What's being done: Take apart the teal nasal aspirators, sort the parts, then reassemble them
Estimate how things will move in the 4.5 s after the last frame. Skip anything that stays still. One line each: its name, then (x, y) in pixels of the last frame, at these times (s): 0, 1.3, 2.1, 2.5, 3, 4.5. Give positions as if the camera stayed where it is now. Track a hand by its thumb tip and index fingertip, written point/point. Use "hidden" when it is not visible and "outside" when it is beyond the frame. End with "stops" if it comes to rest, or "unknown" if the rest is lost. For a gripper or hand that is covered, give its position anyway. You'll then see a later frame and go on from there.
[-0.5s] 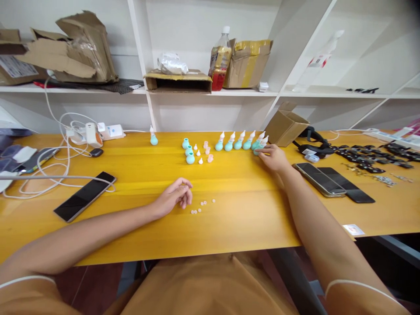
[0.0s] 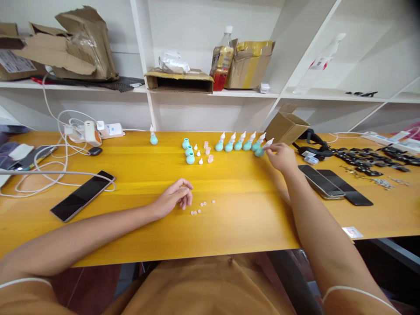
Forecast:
white nozzle tip: (201, 162) (201, 162) (204, 170) (207, 175) (199, 181) (194, 188)
small translucent pink insert: (192, 213) (192, 213) (193, 213) (193, 206) (193, 196) hidden
left hand: (190, 187)/(189, 191) (188, 211)/(190, 204) (191, 214)/(193, 214) (191, 213)/(192, 211) (193, 198)/(191, 197) (194, 192)/(187, 191)
right hand: (267, 150)/(262, 150) (211, 173)/(199, 162) (211, 172)/(201, 170) (212, 175)/(207, 177) (209, 177)/(202, 180) (208, 182)/(196, 185)

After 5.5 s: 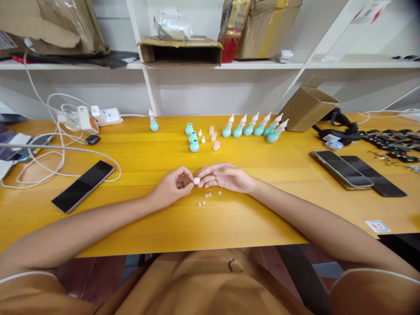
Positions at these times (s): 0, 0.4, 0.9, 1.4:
white nozzle tip: (196, 180) (198, 170) (200, 166) (203, 167)
left hand: (196, 188)/(191, 182) (193, 185)/(190, 181) (191, 187)/(191, 182) (191, 195)/(195, 197)
right hand: (213, 173)/(200, 177) (212, 169)/(202, 168) (208, 168)/(202, 167) (224, 152)/(217, 145)

